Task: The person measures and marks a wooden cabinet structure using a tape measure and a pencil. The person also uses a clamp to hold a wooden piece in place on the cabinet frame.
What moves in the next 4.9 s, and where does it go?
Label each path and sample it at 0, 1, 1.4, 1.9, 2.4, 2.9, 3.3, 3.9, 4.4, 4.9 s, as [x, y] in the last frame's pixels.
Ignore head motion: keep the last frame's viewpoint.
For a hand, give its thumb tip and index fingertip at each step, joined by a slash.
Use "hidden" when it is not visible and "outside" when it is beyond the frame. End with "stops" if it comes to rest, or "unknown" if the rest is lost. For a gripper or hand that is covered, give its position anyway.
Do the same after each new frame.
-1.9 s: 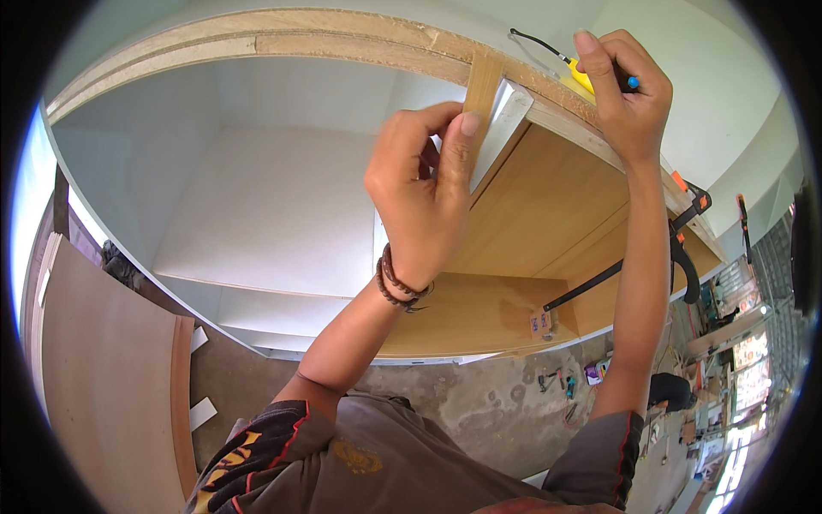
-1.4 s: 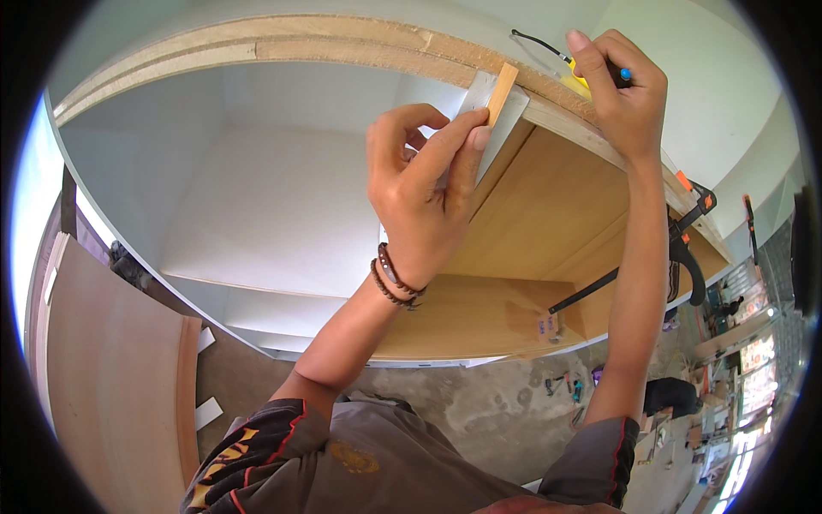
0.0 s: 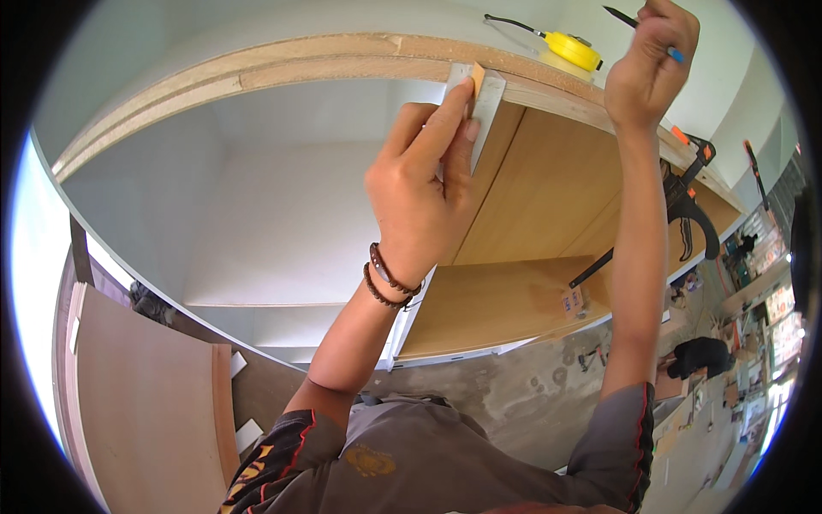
black pencil with blue end: [643, 33] [550, 54] stops
short thin laminate strip: [470, 103] [466, 96] [466, 94] [471, 93] [470, 91] [470, 91] [471, 91] [470, 91] [443, 123] [223, 55]
left hand: [466, 126]/[469, 88] [458, 127]/[463, 88] [457, 128]/[463, 85] [460, 130]/[466, 88] [461, 131]/[466, 88] [461, 130]/[465, 89] [460, 130]/[466, 88] [459, 131]/[467, 90] [426, 134]/[428, 113] [207, 58]/[221, 49]
right hand: [655, 32]/outside [505, 53]/[508, 45] [494, 52]/[505, 48] [498, 56]/[509, 50] [498, 56]/[506, 49] [497, 57]/[508, 50] [497, 58]/[506, 50] [497, 55]/[508, 51] [496, 56]/[505, 53] [493, 50]/[512, 61]

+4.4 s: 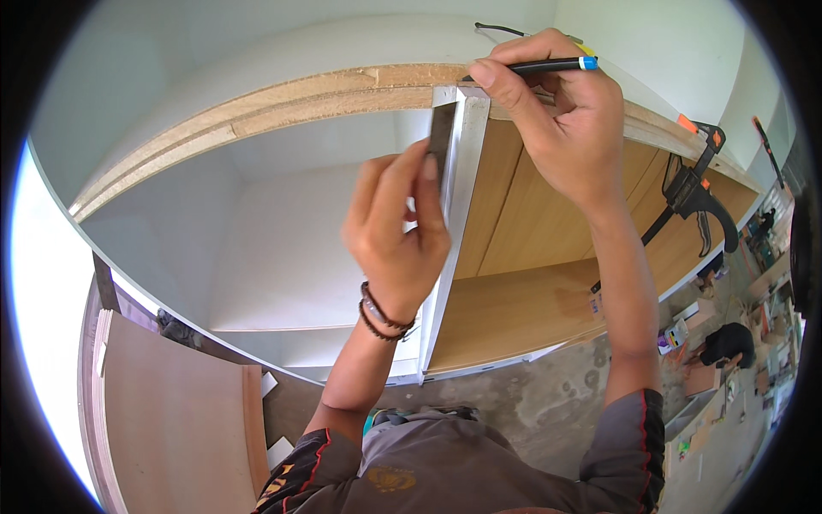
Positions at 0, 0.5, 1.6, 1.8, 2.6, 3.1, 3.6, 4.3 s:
short thin laminate strip: [438, 148] [220, 104] stops
left hand: [422, 161]/[421, 140] [200, 111]/[214, 98] [207, 105]/[223, 107] [206, 106]/[224, 105] [205, 111]/[225, 95] stops

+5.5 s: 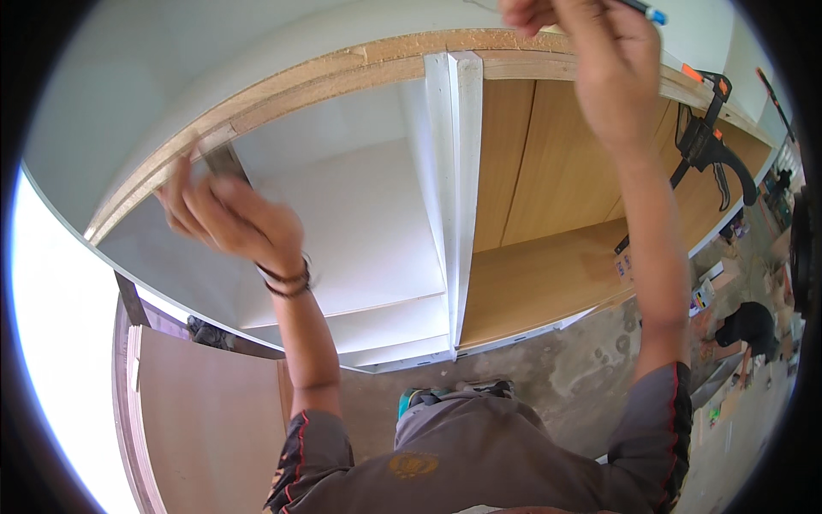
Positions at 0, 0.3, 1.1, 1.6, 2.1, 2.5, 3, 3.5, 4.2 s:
yellow tape measure: [557, 6] [555, 7] outside [467, 353] [461, 387] [454, 383] [447, 379] [452, 375] [349, 253]
black pencil with blue end: [635, 5] hidden hidden [504, 364] [475, 379] [473, 373] [505, 349] [490, 356] [663, 217]
short thin laminate strip: [231, 172] [375, 227] [378, 258] stops
left hand: [217, 172]/[224, 158] [369, 227]/[367, 231] [387, 227]/[386, 218] [433, 351]/[409, 314] [465, 346]/[459, 315] [466, 337]/[452, 302] [464, 370]/[462, 331] [470, 367]/[448, 302] [379, 234]/[374, 224]
right hand: outside outside outside [467, 376]/[501, 365] [455, 398]/[469, 380] [447, 390]/[469, 371] [483, 342]/[476, 338] [473, 347]/[469, 344] [605, 202]/[620, 198]

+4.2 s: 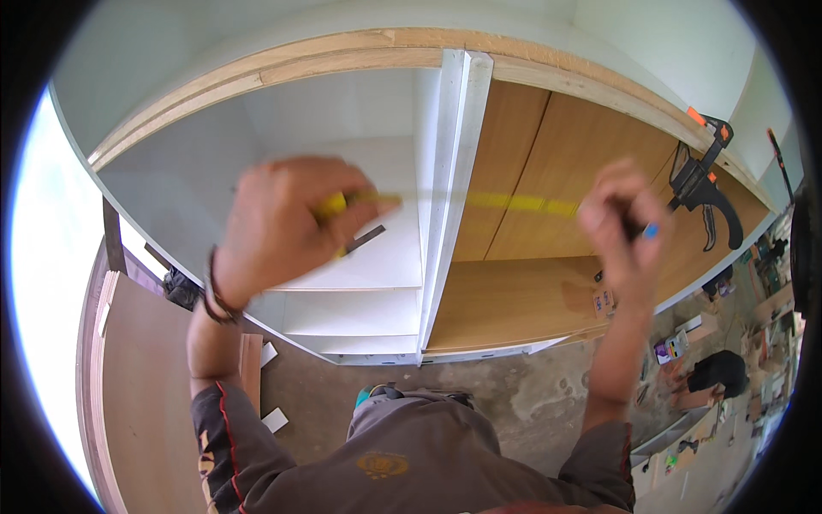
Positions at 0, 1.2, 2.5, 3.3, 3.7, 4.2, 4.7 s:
yellow tape measure: [333, 218] [293, 118] [303, 127] stops
black pencil with blue end: [636, 229] [597, 79] [617, 85] stops
left hand: [363, 205]/[361, 195] [381, 58]/[313, 88] [394, 56]/[315, 85] [391, 53]/[314, 103] [399, 49]/[317, 96] stops
right hand: [580, 206]/[596, 206] [548, 60]/[565, 64] [558, 70]/[543, 57] stops

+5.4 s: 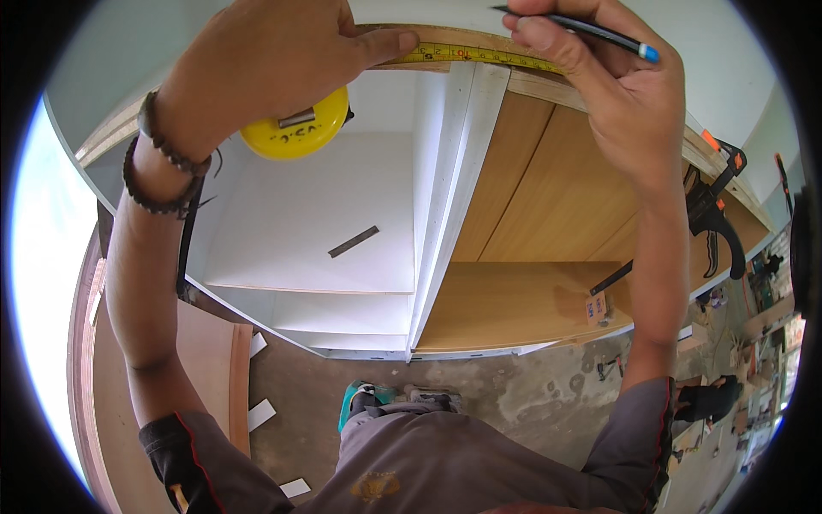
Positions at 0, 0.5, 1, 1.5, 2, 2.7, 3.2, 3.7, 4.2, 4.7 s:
yellow tape measure: [294, 123] [299, 124] [295, 124] [296, 124] [297, 124] [296, 125] [298, 123] [254, 338] [339, 403] [340, 400]
black pencil with blue end: [578, 27] [552, 25] [544, 26] [545, 26] [544, 26] [547, 25] [577, 7] [570, 34] [553, 49] [555, 54]
left hand: [406, 44]/[310, 92] [406, 43]/[314, 92] [408, 45]/[312, 91] [407, 43]/[314, 90] [406, 42]/[315, 92] [408, 43]/[314, 92] [403, 50]/[312, 96] [322, 309]/[289, 298] [358, 387]/[353, 394] [358, 392]/[354, 395]
right hand: [525, 13]/[516, 12] [493, 27]/[505, 37] [488, 31]/[504, 42] [489, 31]/[504, 42] [485, 32]/[501, 40] [491, 32]/[505, 41] outside/[530, 12] [526, 25]/[523, 21] [499, 40]/[504, 51] [497, 44]/[504, 54]

